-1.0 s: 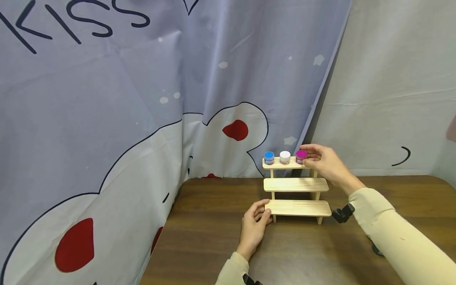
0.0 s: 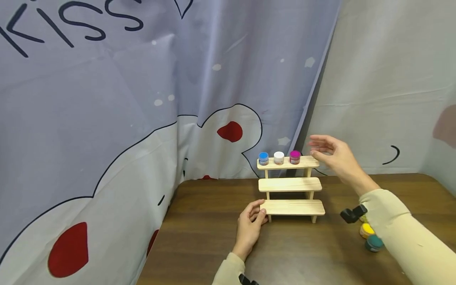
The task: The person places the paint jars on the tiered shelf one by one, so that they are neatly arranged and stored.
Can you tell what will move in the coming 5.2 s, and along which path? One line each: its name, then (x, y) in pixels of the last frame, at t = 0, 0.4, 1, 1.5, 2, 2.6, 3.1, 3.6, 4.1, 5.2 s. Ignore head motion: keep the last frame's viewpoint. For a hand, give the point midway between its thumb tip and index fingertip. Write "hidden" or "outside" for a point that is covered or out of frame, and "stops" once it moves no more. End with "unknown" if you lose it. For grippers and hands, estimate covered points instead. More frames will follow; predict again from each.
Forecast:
right hand: (307, 145) (317, 140) (346, 141) (374, 157) (390, 179) (404, 212) (394, 224) (390, 228) stops

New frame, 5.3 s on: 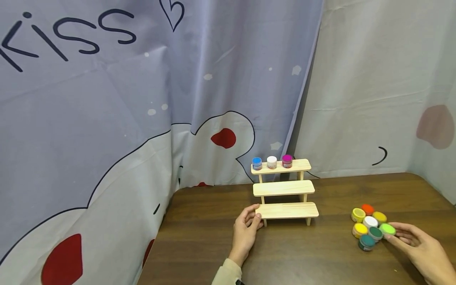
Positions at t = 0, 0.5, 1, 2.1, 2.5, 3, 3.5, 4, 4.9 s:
lime green paint jar: (387, 230) (393, 227) (390, 193) (333, 151) (322, 148) (312, 150) (306, 154) (302, 159) (301, 160)
right hand: (382, 225) (388, 222) (383, 191) (329, 149) (318, 148) (309, 149) (302, 153) stops

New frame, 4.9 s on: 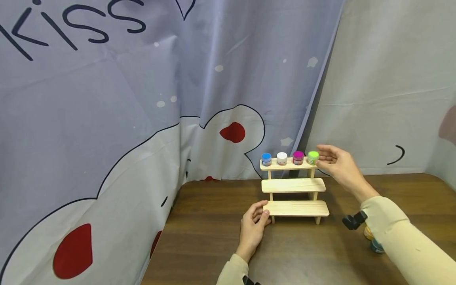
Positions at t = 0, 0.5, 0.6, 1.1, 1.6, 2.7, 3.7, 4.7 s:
right hand: (312, 154) (318, 149) (319, 148) (332, 149) (349, 152) (401, 184) (391, 211) (386, 216)

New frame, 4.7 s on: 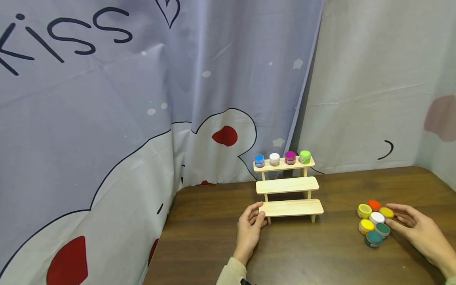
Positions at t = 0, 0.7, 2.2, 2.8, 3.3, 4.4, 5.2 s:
mustard yellow paint jar: (386, 214) (386, 213) (394, 189) (360, 169) (324, 170) (281, 176) (266, 181)
right hand: (379, 211) (379, 211) (386, 185) (354, 168) (320, 170) (278, 175) (263, 179)

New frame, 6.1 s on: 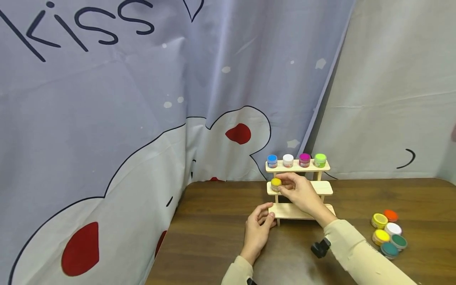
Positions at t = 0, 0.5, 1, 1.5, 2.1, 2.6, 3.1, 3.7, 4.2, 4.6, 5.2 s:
right hand: (273, 181) (275, 181) (280, 174) (292, 165) (339, 155) (381, 165) (407, 195) (400, 224) (397, 233) (393, 234) (390, 236)

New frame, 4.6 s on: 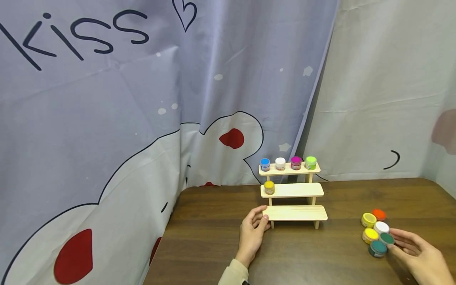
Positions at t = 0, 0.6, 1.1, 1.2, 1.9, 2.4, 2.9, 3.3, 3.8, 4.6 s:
dark green paint jar: (386, 240) (386, 240) (386, 240) (386, 240) (388, 240) (392, 225) (366, 197) (338, 182) (315, 176) (286, 181)
right hand: (382, 232) (379, 234) (380, 235) (380, 235) (381, 235) (384, 219) (359, 195) (333, 179) (311, 174) (284, 179)

